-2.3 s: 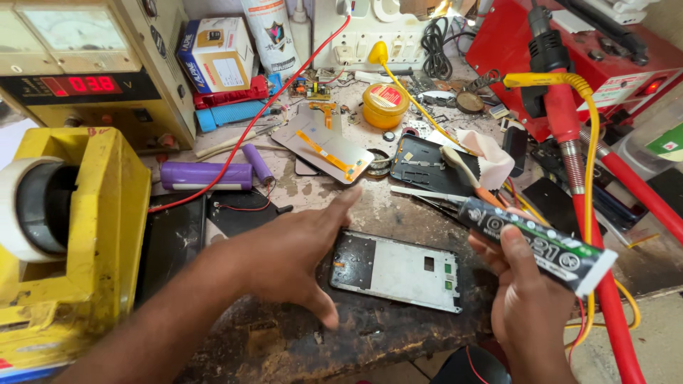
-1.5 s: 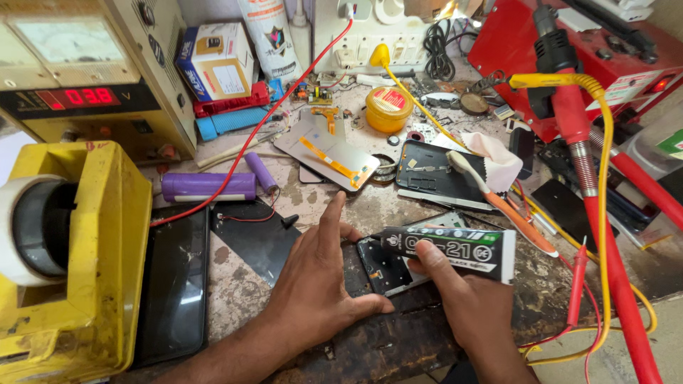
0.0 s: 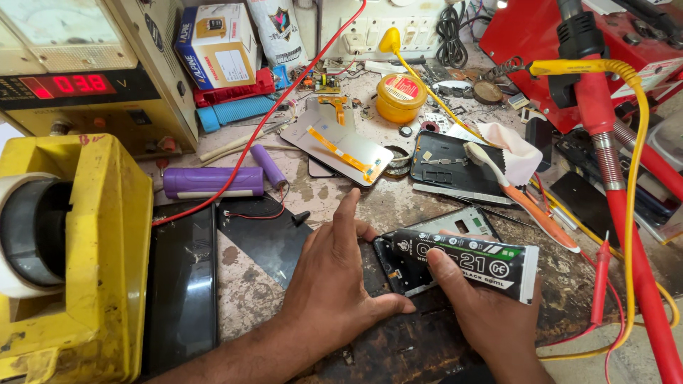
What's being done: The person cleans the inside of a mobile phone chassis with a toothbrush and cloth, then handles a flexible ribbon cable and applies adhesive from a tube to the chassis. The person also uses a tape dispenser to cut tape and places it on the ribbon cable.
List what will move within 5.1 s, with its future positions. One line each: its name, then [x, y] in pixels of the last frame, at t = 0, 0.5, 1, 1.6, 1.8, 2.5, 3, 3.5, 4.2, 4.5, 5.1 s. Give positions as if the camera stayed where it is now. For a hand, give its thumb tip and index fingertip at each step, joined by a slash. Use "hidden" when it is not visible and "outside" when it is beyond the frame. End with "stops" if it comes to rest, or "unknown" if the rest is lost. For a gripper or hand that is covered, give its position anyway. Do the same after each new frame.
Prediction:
black adhesive tube: [465, 259] [472, 259] [472, 258] [475, 257] [478, 253] [481, 250] [480, 251] [481, 253] [489, 253] [498, 248] [501, 249]
left hand: [408, 312]/[350, 188] [407, 310]/[356, 193] [406, 309]/[355, 192] [406, 311]/[356, 193] [408, 310]/[357, 194] [406, 309]/[358, 198] stops
right hand: [435, 256]/[444, 237] [442, 254]/[451, 247] [442, 252]/[450, 247] [445, 252]/[453, 248] [450, 249]/[454, 242] [454, 246]/[463, 245] [454, 249]/[464, 246] [454, 250]/[466, 244] [461, 247]/[468, 245] [471, 242]/[497, 215] [471, 244]/[508, 213]

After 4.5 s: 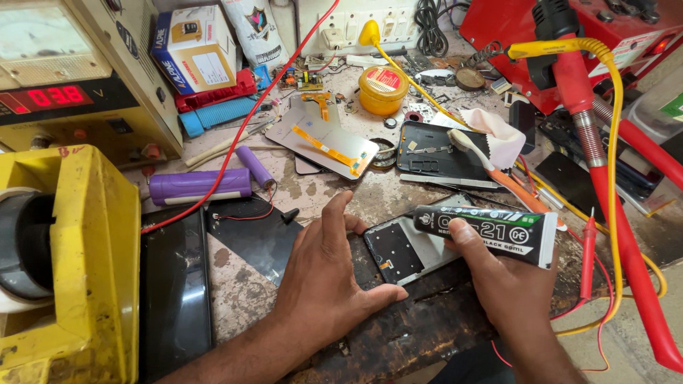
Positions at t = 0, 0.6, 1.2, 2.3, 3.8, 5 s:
black adhesive tube: [486, 230] [489, 232] [496, 233] [504, 234] [509, 236] [514, 234]
right hand: [458, 226]/[483, 198] [459, 229]/[494, 196] [466, 226]/[482, 214] [478, 230]/[494, 218] [481, 231]/[500, 216] [487, 226]/[504, 220]

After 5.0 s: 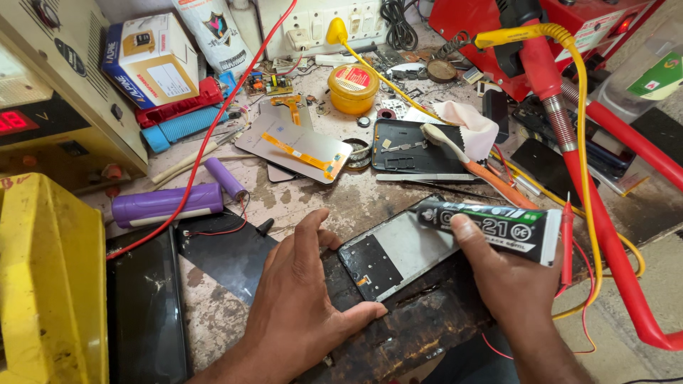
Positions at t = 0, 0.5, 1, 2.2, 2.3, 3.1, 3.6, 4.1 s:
black adhesive tube: [489, 226] [490, 222] [497, 222] [499, 221] [503, 220] [506, 219] [516, 215] [519, 215]
right hand: [461, 221]/[478, 213] [463, 220]/[477, 207] [467, 219]/[482, 211] [473, 216]/[486, 212] [474, 215]/[486, 211] [479, 212]/[492, 213] [488, 206]/[500, 205] [494, 204]/[508, 199]

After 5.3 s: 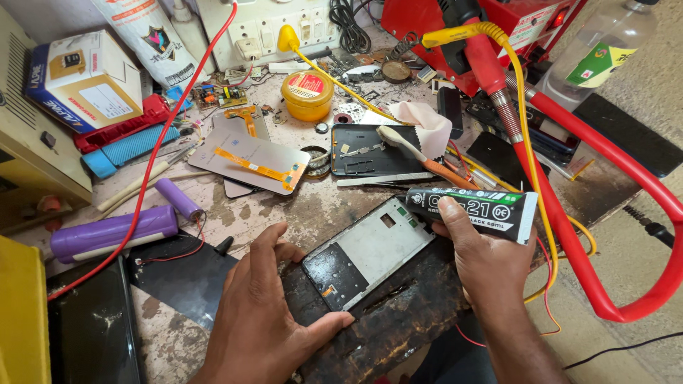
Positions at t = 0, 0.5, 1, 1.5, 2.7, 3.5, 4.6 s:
black adhesive tube: [472, 210] [471, 211] [475, 213] [475, 213] [453, 247] [483, 270] [417, 192]
silver and black phone chassis: [367, 254] [368, 254] [368, 254] [368, 254] [355, 270] [361, 264] [360, 251]
left hand: [347, 320]/[281, 217] [347, 320]/[281, 219] [348, 321]/[281, 220] [347, 320]/[285, 223] [379, 361]/[301, 247] [290, 274]/[264, 197] [283, 232]/[309, 197]
right hand: [449, 201]/[464, 192] [449, 202]/[459, 196] [450, 201]/[465, 194] [451, 202]/[465, 198] [436, 238]/[433, 224] [467, 253]/[462, 232] [416, 189]/[396, 170]

